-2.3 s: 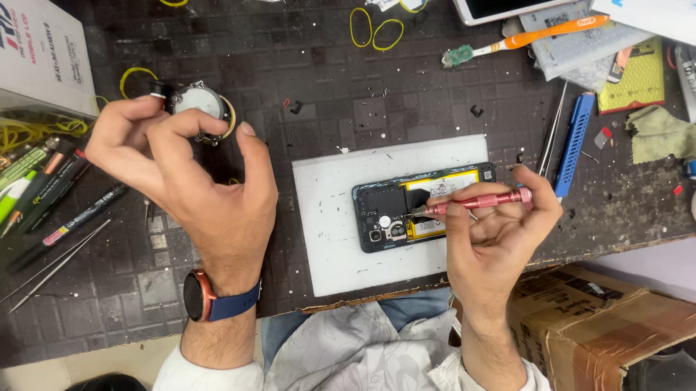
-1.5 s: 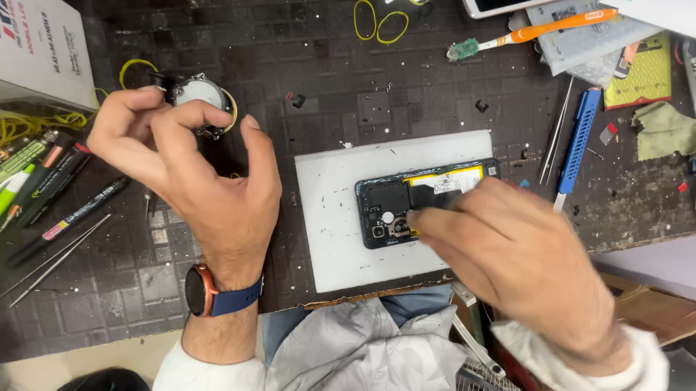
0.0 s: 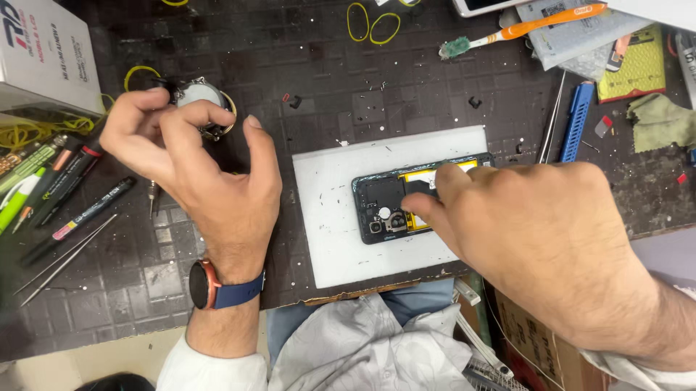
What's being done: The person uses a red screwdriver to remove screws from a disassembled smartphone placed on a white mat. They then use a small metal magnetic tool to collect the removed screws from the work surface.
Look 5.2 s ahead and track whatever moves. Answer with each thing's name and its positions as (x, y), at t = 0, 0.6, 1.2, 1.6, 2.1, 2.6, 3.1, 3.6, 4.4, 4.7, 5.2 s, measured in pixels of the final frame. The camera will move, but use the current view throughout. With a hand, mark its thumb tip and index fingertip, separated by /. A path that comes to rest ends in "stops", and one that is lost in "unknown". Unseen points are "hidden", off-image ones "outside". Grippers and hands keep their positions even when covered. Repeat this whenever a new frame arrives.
pink-red metal precision screwdriver: (433, 193) (491, 188) (488, 144) (450, 128) (480, 142) (433, 158) (430, 157) (433, 158) (440, 159) stops
left hand: (244, 131)/(227, 132) (246, 129)/(228, 128) (242, 127)/(223, 127) (243, 124)/(224, 125) (287, 136)/(259, 126) (336, 191)/(345, 179) (338, 191)/(350, 172) (350, 192)/(356, 174) (344, 193)/(363, 182) stops
right hand: (432, 220)/(483, 205) (470, 194)/(534, 151) (471, 139)/(521, 130) (434, 130)/(470, 117) (457, 145)/(513, 115) (416, 164)/(464, 137) (413, 164)/(460, 138) (415, 164)/(465, 139) stops

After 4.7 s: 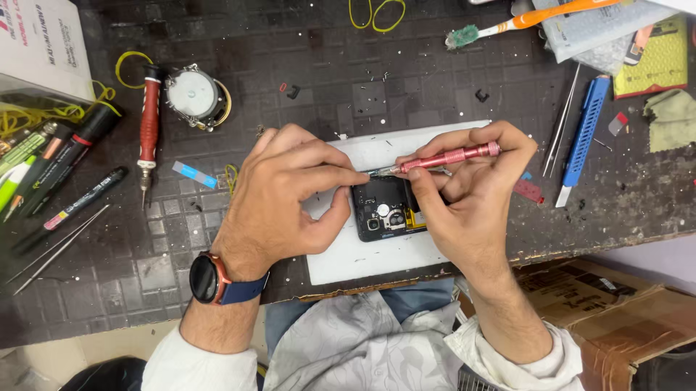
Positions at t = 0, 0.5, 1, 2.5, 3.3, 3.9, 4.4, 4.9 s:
pink-red metal precision screwdriver: (439, 160) (440, 160) (439, 164) (461, 179) (389, 180) hidden hidden hidden
opened black smartphone with yellow-edged battery: (414, 201) (414, 201) (414, 201) (414, 201) (414, 201) (413, 195) (431, 186) (435, 190)
left hand: (339, 191)/(359, 180) (340, 188)/(356, 181) (360, 193)/(356, 169) (361, 191)/(358, 175) (357, 199)/(358, 182) (374, 204)/(362, 157) (398, 226)/(382, 142) (398, 233)/(386, 153)
right hand: (418, 165)/(471, 143) (418, 165)/(471, 143) (419, 168)/(473, 149) (438, 177)/(528, 156) (394, 190)/(417, 180) (408, 164)/(439, 139) (408, 155)/(455, 136) (415, 159)/(451, 138)

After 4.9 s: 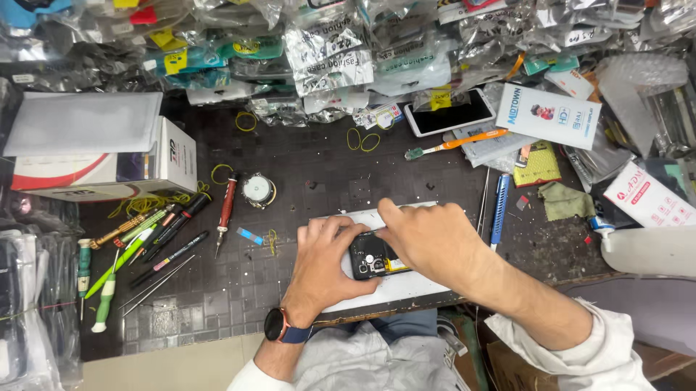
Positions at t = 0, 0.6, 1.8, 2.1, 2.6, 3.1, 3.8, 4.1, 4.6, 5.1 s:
pink-red metal precision screwdriver: hidden hidden (376, 183) (422, 182) (485, 236) (478, 241) (479, 240) (475, 242) (477, 246) hidden
left hand: (376, 283)/(365, 230) (376, 279)/(363, 226) (370, 282)/(359, 230) (371, 284)/(359, 231) (369, 292)/(360, 233) (372, 295)/(358, 239) stops
right hand: (380, 233)/(399, 221) (373, 241)/(372, 215) (367, 186)/(385, 168) (414, 182)/(443, 162) (461, 237)/(518, 219) (452, 243)/(509, 226) (456, 243)/(506, 223) (454, 244)/(498, 228) (450, 248)/(494, 232) (437, 253)/(455, 248)

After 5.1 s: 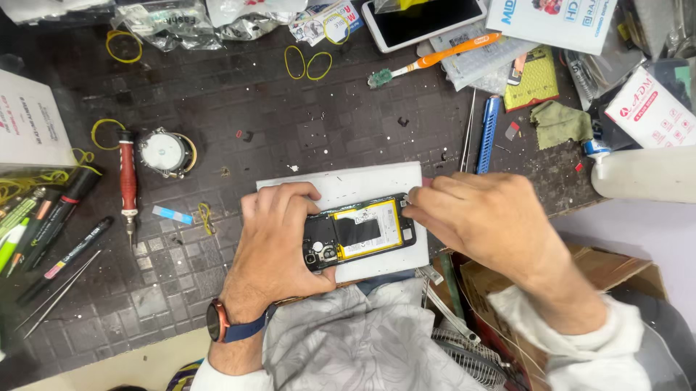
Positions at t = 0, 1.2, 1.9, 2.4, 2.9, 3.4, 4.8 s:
pink-red metal precision screwdriver: hidden (429, 195) (429, 172) (329, 115) (412, 109) (462, 204) (462, 204)
left hand: (337, 272)/(314, 209) (341, 274)/(309, 209) (335, 272)/(306, 212) (332, 271)/(307, 212) (337, 270)/(309, 211) (342, 272)/(315, 210) (384, 241)/(368, 205)
right hand: (411, 216)/(433, 208) (425, 203)/(450, 188) (419, 179)/(443, 156) (325, 121)/(330, 80) (401, 123)/(451, 83) (440, 208)/(490, 181) (438, 206)/(491, 184)

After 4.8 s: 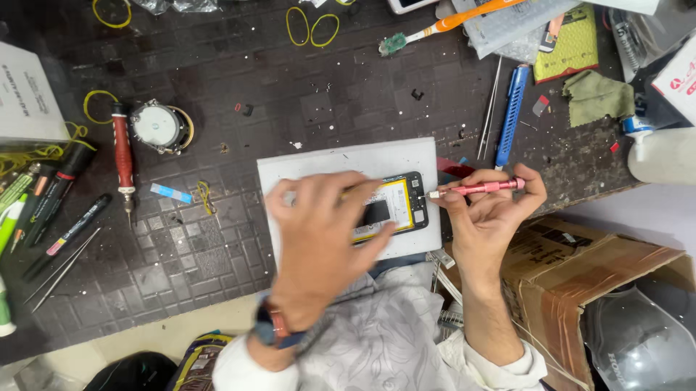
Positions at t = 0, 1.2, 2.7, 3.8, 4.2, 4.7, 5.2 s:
pink-red metal precision screwdriver: (478, 188) (475, 193) (483, 199) (456, 199) (454, 191) (462, 196) (453, 197)
left hand: (391, 227)/(374, 187) (416, 210)/(411, 209) (417, 210)/(411, 198) (414, 213)/(407, 202) stops
right hand: (451, 189)/(513, 167) (447, 197)/(510, 169) (448, 197)/(523, 182) (443, 201)/(479, 186) (451, 202)/(483, 176) (452, 204)/(487, 187) (451, 214)/(464, 192)

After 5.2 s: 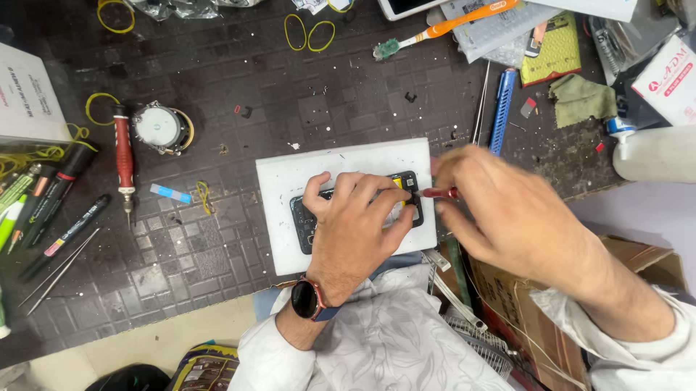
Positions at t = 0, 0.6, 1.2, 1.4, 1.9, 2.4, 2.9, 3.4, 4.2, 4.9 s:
pink-red metal precision screwdriver: (446, 192) (443, 191) (482, 183) (480, 191) (474, 203) (444, 211) (450, 203) (445, 203) (448, 203) (487, 207)
right hand: (445, 209)/(456, 187) (427, 195)/(451, 163) (460, 188)/(543, 166) (454, 193)/(539, 174) (447, 202)/(529, 188) (432, 216)/(452, 210) (465, 219)/(474, 198) (448, 217)/(482, 200) (456, 217)/(476, 199) (449, 207)/(534, 179)

